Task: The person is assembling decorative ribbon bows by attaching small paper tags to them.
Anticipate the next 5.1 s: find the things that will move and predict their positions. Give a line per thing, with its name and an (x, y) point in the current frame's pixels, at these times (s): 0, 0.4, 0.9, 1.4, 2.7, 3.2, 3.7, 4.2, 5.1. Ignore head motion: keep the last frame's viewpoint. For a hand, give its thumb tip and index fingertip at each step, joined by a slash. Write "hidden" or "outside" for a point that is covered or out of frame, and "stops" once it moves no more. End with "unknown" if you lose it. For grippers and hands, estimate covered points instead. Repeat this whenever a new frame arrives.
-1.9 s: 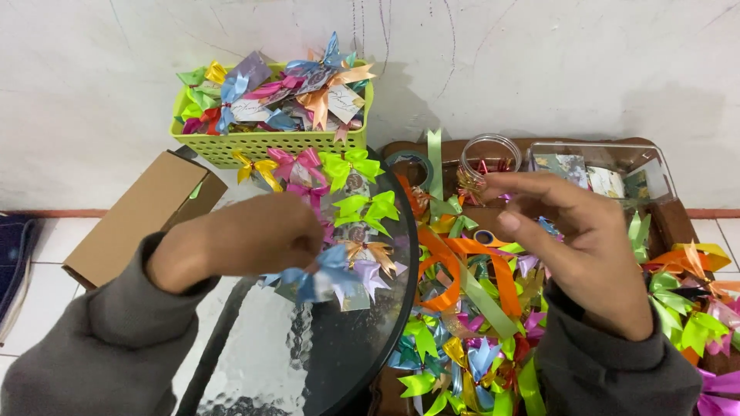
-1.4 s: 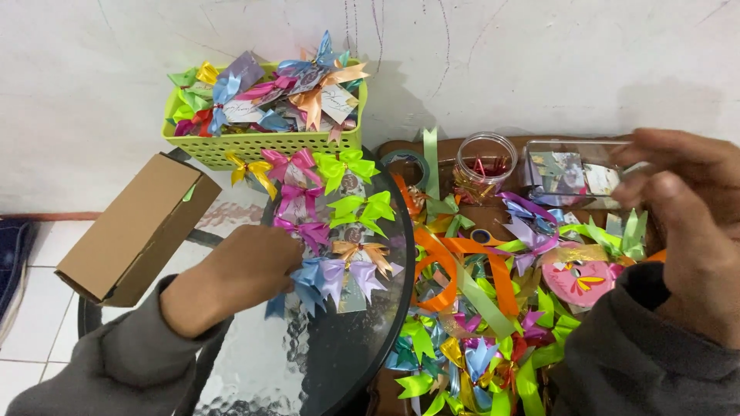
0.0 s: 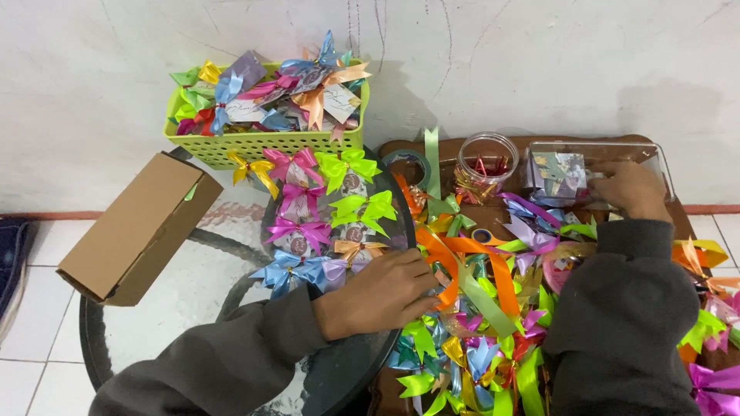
light blue ribbon bow: (543, 215) (543, 215) (543, 215) (543, 215) (543, 215) (543, 215) (530, 211) (533, 202) (566, 199)
small printed paper tag: hidden hidden (605, 173) (601, 150) (446, 270) (445, 266) (445, 271) (433, 253) (414, 246)
left hand: (434, 305)/(442, 287) (434, 304)/(440, 288) (434, 304)/(438, 289) (435, 303)/(442, 292) (437, 279)/(437, 275) (433, 278)/(435, 273) (435, 282)/(436, 279) (424, 272)/(423, 259) (418, 257)/(401, 261)
right hand: (593, 182)/(591, 170) (591, 190)/(600, 168) (632, 162)/(634, 150) (618, 136)/(626, 133) (455, 266)/(450, 261) (573, 221)/(575, 225) (559, 228)/(548, 226) (548, 214)/(554, 223) (571, 203)/(565, 192)

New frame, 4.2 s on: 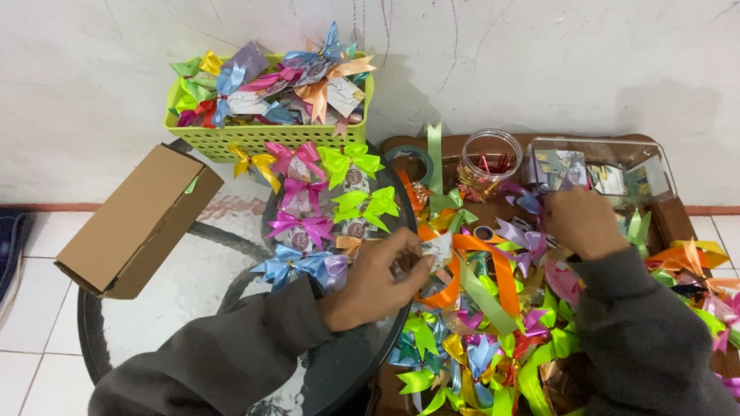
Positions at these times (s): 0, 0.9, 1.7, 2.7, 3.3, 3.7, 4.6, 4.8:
light blue ribbon bow: (536, 201) (573, 198) (524, 206) (530, 201) (527, 198) (532, 200) (529, 206) (529, 206)
small printed paper tag: (437, 251) (419, 243) (436, 187) (468, 216) (469, 218) (468, 217) (461, 213) (461, 215)
left hand: (427, 269)/(426, 256) (422, 255)/(405, 258) (467, 184)/(447, 182) (498, 224)/(506, 201) (496, 225)/(495, 209) (506, 229)/(511, 204) (506, 223)/(513, 217) (503, 226)/(510, 218)
right hand: (551, 213)/(557, 223) (577, 202)/(572, 191) (523, 217)/(550, 190) (533, 216)/(592, 165) (534, 208)/(586, 155) (538, 211)/(596, 160) (539, 217)/(595, 156) (538, 218)/(592, 163)

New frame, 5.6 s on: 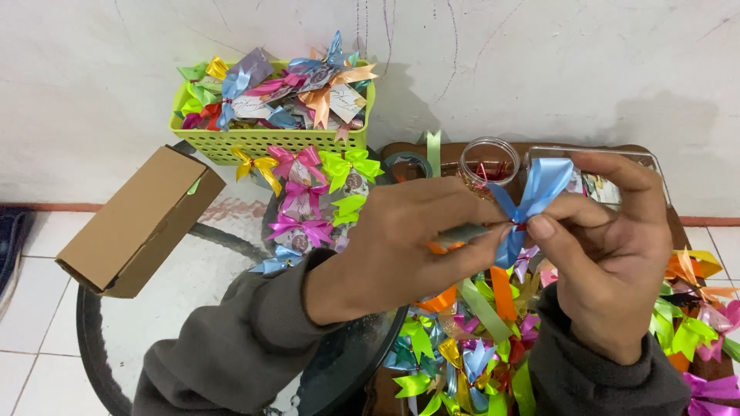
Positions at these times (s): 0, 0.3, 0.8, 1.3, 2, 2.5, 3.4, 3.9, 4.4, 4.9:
light blue ribbon bow: (525, 211) (526, 212) (525, 212) (525, 207) (513, 195) (515, 232) (491, 251) (484, 260) (533, 233) (561, 217)
small printed paper tag: (465, 233) (476, 256) (481, 251) (487, 256) (475, 246) (463, 238) (442, 234) (449, 222) (411, 178) (448, 176)
left hand: (496, 239)/(503, 224) (510, 244)/(510, 229) (469, 231)/(510, 229) (502, 234)/(512, 218) (515, 237)/(511, 215) (481, 234)/(503, 212) (482, 252)/(491, 243) (486, 235)/(499, 230) (443, 156)/(444, 151) (468, 187)/(482, 166)
right hand: (535, 217)/(581, 162) (534, 217)/(578, 163) (540, 212)/(586, 169) (538, 207)/(588, 170) (517, 219)/(567, 165) (510, 234)/(510, 213) (500, 253)/(512, 219) (487, 266)/(487, 253) (549, 228)/(557, 212) (577, 220)/(617, 182)

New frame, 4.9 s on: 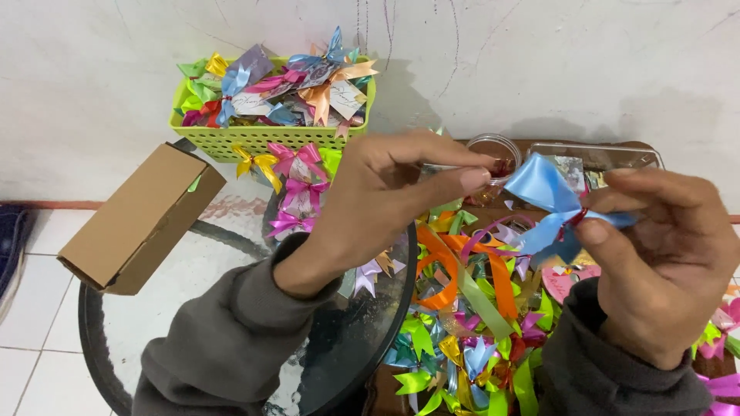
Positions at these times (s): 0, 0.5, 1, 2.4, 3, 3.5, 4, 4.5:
light blue ribbon bow: (564, 214) (543, 197) (528, 196) (574, 177) (569, 183) (563, 182) (560, 179) (558, 187)
small printed paper tag: (451, 172) (463, 237) (468, 247) (510, 204) (512, 207) (502, 205) (492, 190) (525, 186)
left hand: (471, 183)/(485, 162) (492, 204)/(518, 165) (482, 215)/(520, 142) (486, 201)/(498, 179) (490, 204)/(496, 186) (485, 197)/(483, 198) (478, 184)/(475, 194) (497, 210)/(511, 195)
right hand: (581, 217)/(622, 179) (561, 206)/(569, 187) (541, 209)/(551, 193) (579, 190)/(597, 177) (572, 195)/(590, 191) (572, 194)/(588, 186) (569, 193)/(590, 185) (561, 198)/(578, 187)

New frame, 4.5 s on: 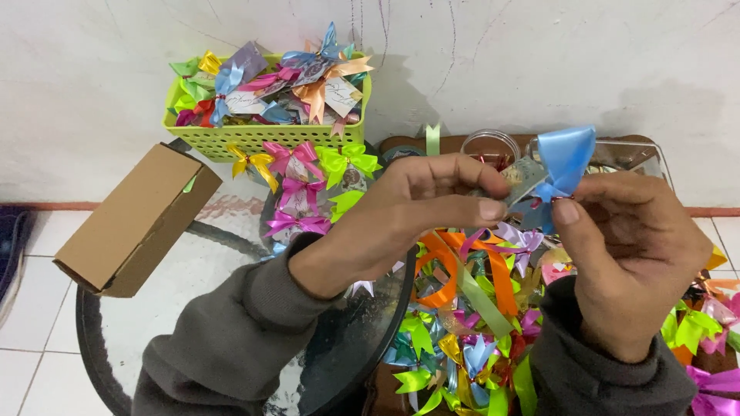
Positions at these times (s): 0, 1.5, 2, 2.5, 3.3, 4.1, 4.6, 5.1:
light blue ribbon bow: (556, 185) (557, 175) (538, 180) (537, 181) (518, 185) (504, 171) (517, 180) (532, 182)
small printed paper tag: (523, 185) (506, 208) (489, 203) (493, 200) (482, 203) (467, 192) (477, 201) (476, 204)
left hand: (493, 210)/(508, 194) (490, 218)/(493, 192) (494, 215)/(493, 195) (489, 211)/(480, 196) (498, 214)/(510, 188) (487, 203)/(498, 180) (501, 217)/(512, 187) (504, 211)/(517, 193)
right hand: (560, 196)/(577, 184) (571, 189)/(572, 173) (560, 196)/(554, 179) (539, 219)/(536, 184) (531, 205)/(516, 196) (503, 195)/(516, 198) (531, 202)/(540, 205) (532, 207)/(539, 206)

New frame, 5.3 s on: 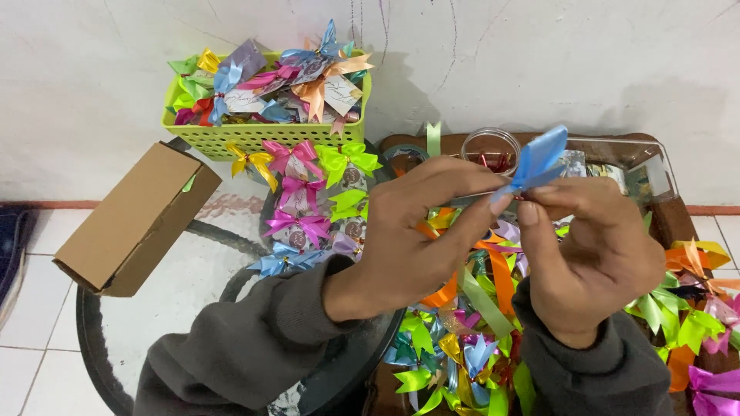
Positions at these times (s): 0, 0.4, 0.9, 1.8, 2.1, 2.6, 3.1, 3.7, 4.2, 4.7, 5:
light blue ribbon bow: (525, 176) (511, 170) (506, 174) (515, 190) (510, 201) (516, 203) (497, 204) (465, 208) (389, 241) (268, 235) (285, 248)
small printed paper tag: (472, 199) (461, 199) (460, 200) hidden hidden hidden (532, 214) (481, 232) (410, 264) (274, 254) (295, 265)
left hand: (498, 208)/(509, 184) (490, 204)/(493, 180) (483, 205)/(490, 178) (497, 205)/(504, 165) (490, 211)/(502, 189) (468, 224)/(498, 197) (490, 226)/(496, 183) (464, 207)/(464, 214) (393, 240)/(395, 237) (268, 227)/(263, 234) (287, 235)/(292, 236)
right hand: (528, 200)/(547, 194) (507, 214)/(515, 203) (495, 222)/(514, 196) (526, 198)/(522, 182) (509, 220)/(508, 201) (507, 214)/(513, 213) (504, 209)/(502, 196) (469, 220)/(463, 187) (490, 229)/(500, 171) (521, 229)/(517, 178) (522, 234)/(510, 189)

